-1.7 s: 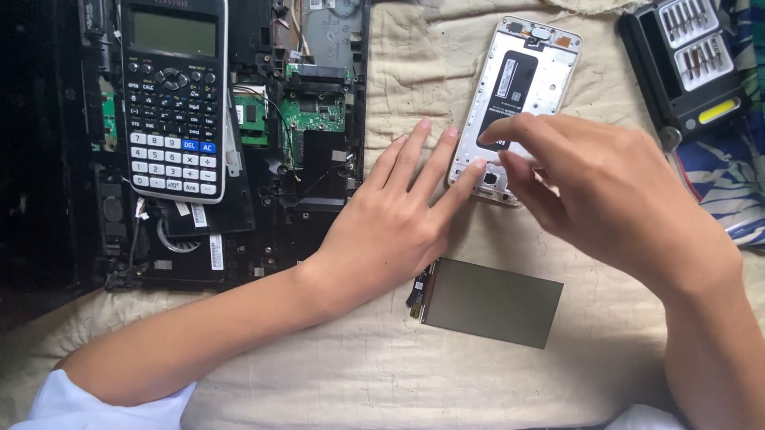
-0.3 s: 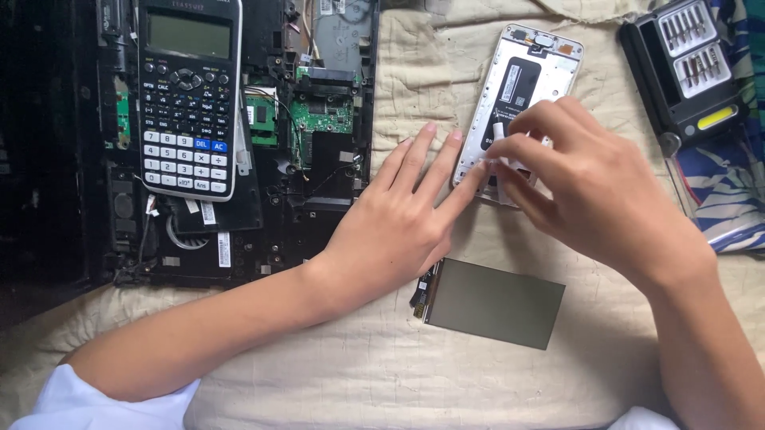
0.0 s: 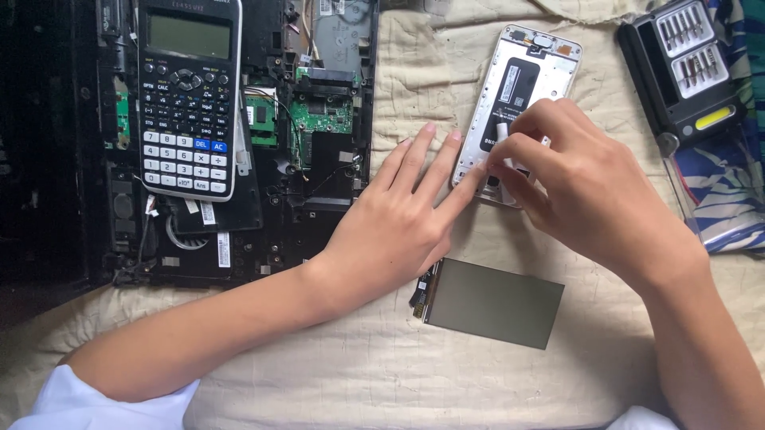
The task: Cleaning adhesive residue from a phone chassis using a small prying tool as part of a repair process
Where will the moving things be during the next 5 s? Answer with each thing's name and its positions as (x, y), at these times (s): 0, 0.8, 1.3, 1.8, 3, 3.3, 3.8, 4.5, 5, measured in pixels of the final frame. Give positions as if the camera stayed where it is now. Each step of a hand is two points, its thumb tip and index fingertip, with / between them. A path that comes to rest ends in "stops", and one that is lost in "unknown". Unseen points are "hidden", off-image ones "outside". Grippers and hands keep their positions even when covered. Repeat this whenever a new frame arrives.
small white prying tool: (502, 136) (484, 140) (490, 136) (496, 133) (494, 132) (504, 120) (513, 117) (592, 150) (591, 150)
left hand: (448, 228)/(485, 161) (447, 224)/(481, 162) (449, 226)/(481, 162) (448, 225)/(481, 164) (448, 230)/(481, 163) (449, 229)/(481, 165) (448, 230)/(482, 158) (455, 215)/(460, 145) (457, 215)/(460, 146)
right hand: (500, 171)/(502, 159) (516, 167)/(509, 161) (517, 166)/(512, 164) (541, 169)/(519, 163) (510, 156)/(510, 153) (518, 144)/(513, 139) (534, 136)/(530, 129) (564, 125)/(573, 126) (548, 139)/(579, 145)

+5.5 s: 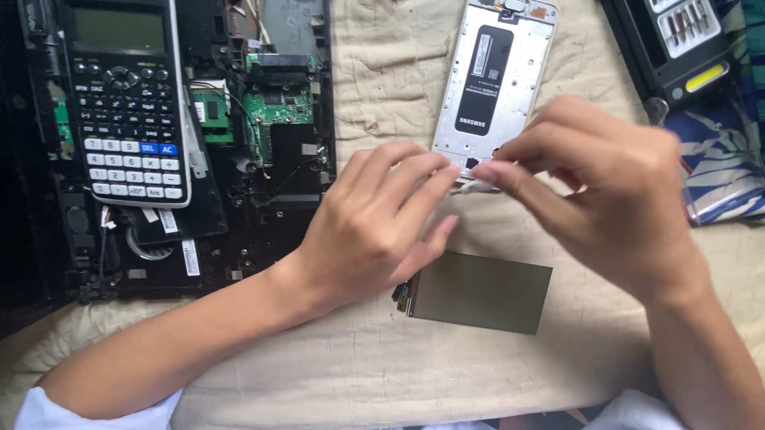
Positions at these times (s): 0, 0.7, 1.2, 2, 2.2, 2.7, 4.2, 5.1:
silver Samsung phone chassis: (494, 91) (494, 91) (494, 91) (494, 91) (494, 91) (494, 91) (494, 92) (449, 57)
small white prying tool: (483, 185) (457, 208) (516, 170) (520, 160) (519, 159) (525, 158) (541, 152) (480, 132)
left hand: (450, 208)/(451, 166) (462, 207)/(436, 205) (417, 165)/(394, 184) (423, 180)/(415, 171) (433, 193)/(431, 156) (434, 206)/(444, 148) (435, 202)/(438, 154) (404, 150)/(386, 91)
right hand: (477, 166)/(504, 168) (451, 196)/(472, 196) (502, 158)/(534, 160) (516, 145)/(557, 151) (513, 144)/(555, 151) (506, 154)/(545, 163) (509, 128)/(523, 158) (463, 103)/(459, 127)

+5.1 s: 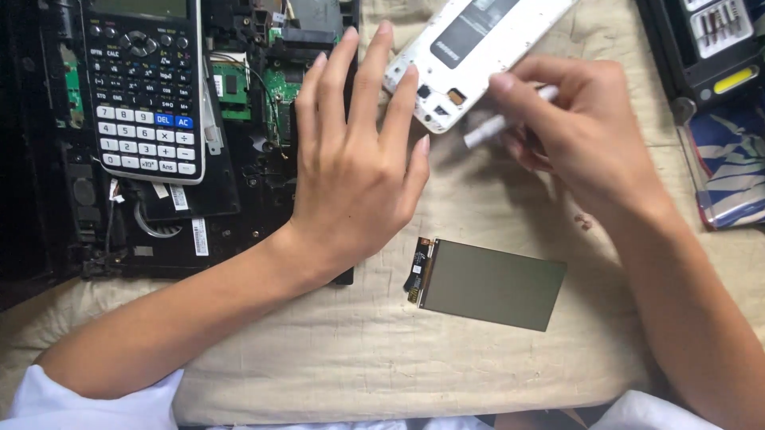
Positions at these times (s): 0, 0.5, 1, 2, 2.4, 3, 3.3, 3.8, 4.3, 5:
silver Samsung phone chassis: (480, 38) (456, 31) (460, 27) stops
small white prying tool: (507, 118) (481, 83) (480, 91) (479, 105) hidden hidden hidden hidden (466, 104) (472, 105)
left hand: (427, 133)/(414, 70) (425, 137)/(403, 83) (429, 133)/(429, 84) (438, 142)/(432, 87) (438, 143)/(431, 91) (433, 138)/(426, 96) (436, 143)/(428, 95) (438, 144)/(429, 90) stops
right hand: (492, 87)/(485, 112) (449, 85)/(467, 73) (464, 93)/(463, 85) (465, 106)/(450, 81) (466, 89)/(450, 87) (458, 107)/(431, 84) (452, 108)/(453, 97) (453, 108)/(455, 93) (464, 104)/(443, 83) (460, 103)/(451, 87)

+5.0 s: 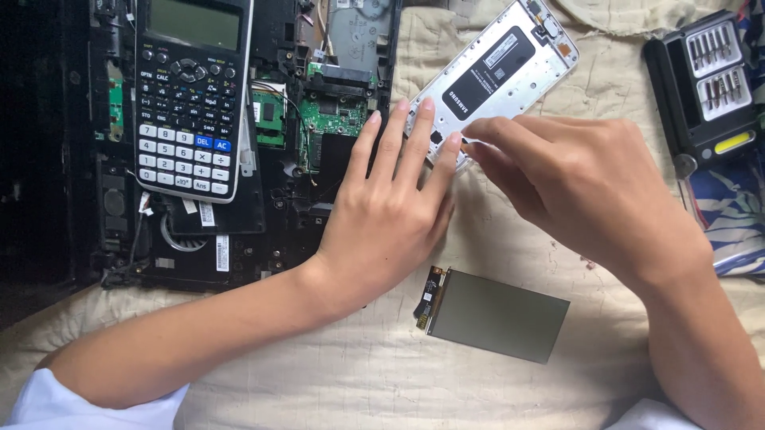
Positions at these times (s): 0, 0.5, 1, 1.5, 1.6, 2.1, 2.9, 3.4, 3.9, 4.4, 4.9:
small white prying tool: (495, 154) (498, 155) (507, 151) (491, 154) (520, 153) (520, 205) (471, 166) (475, 165) (470, 161) hidden hidden
left hand: (457, 184)/(455, 133) (455, 184)/(455, 136) (455, 183)/(453, 137) (449, 186)/(454, 135) (447, 188)/(455, 134) (482, 192)/(467, 196) (456, 181)/(431, 156) (457, 184)/(445, 133) (455, 185)/(445, 134) (446, 188)/(425, 169) (452, 192)/(434, 146)
right hand: (484, 152)/(477, 137) (485, 166)/(474, 131) (470, 147)/(493, 142) (486, 160)/(484, 145) (499, 153)/(499, 140) (494, 207)/(503, 190) (469, 172)/(470, 160) (469, 167)/(472, 161) (464, 164)/(476, 166) (460, 169)/(446, 159) (477, 185)/(432, 156)

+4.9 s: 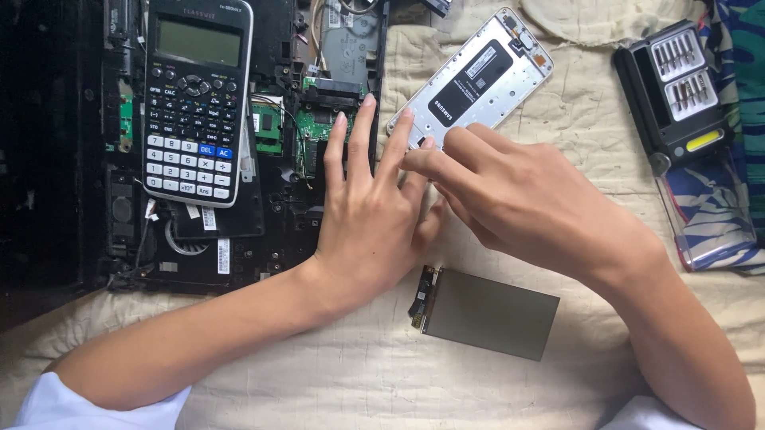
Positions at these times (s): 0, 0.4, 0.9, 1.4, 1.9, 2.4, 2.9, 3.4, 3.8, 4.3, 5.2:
left hand: (439, 196)/(421, 152) (436, 197)/(414, 177) (435, 198)/(413, 180) (435, 200)/(418, 168) (434, 194)/(419, 163) (436, 197)/(423, 152) (439, 198)/(428, 142) stops
right hand: (462, 187)/(418, 161) (449, 177)/(421, 160) (460, 182)/(410, 156) (445, 199)/(425, 162) (454, 187)/(432, 161) (451, 184)/(431, 161) (446, 180)/(450, 173) (443, 184)/(439, 170) (446, 183)/(443, 170) (445, 182)/(444, 168) (454, 193)/(436, 165)

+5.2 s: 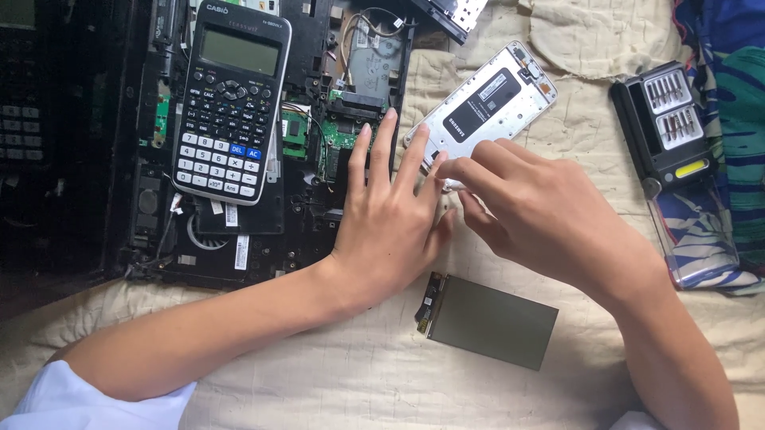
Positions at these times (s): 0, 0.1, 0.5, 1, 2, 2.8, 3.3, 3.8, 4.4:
small white prying tool: (454, 184) (454, 184) (461, 183) (500, 180) (462, 183) (456, 179) (530, 178) (507, 186) hidden
left hand: (449, 206)/(443, 156) (449, 206)/(443, 156) (453, 206)/(443, 154) (448, 188)/(446, 172) (448, 191)/(443, 158) (445, 196)/(442, 159) (453, 193)/(451, 159) (449, 185)/(444, 172) (452, 206)/(443, 149)
right hand: (465, 203)/(451, 176) (467, 205)/(451, 178) (468, 202)/(454, 170) (494, 188)/(485, 163) (467, 195)/(463, 173) (463, 191)/(462, 177) (512, 187)/(502, 163) (487, 198)/(486, 174) (465, 185)/(505, 197)

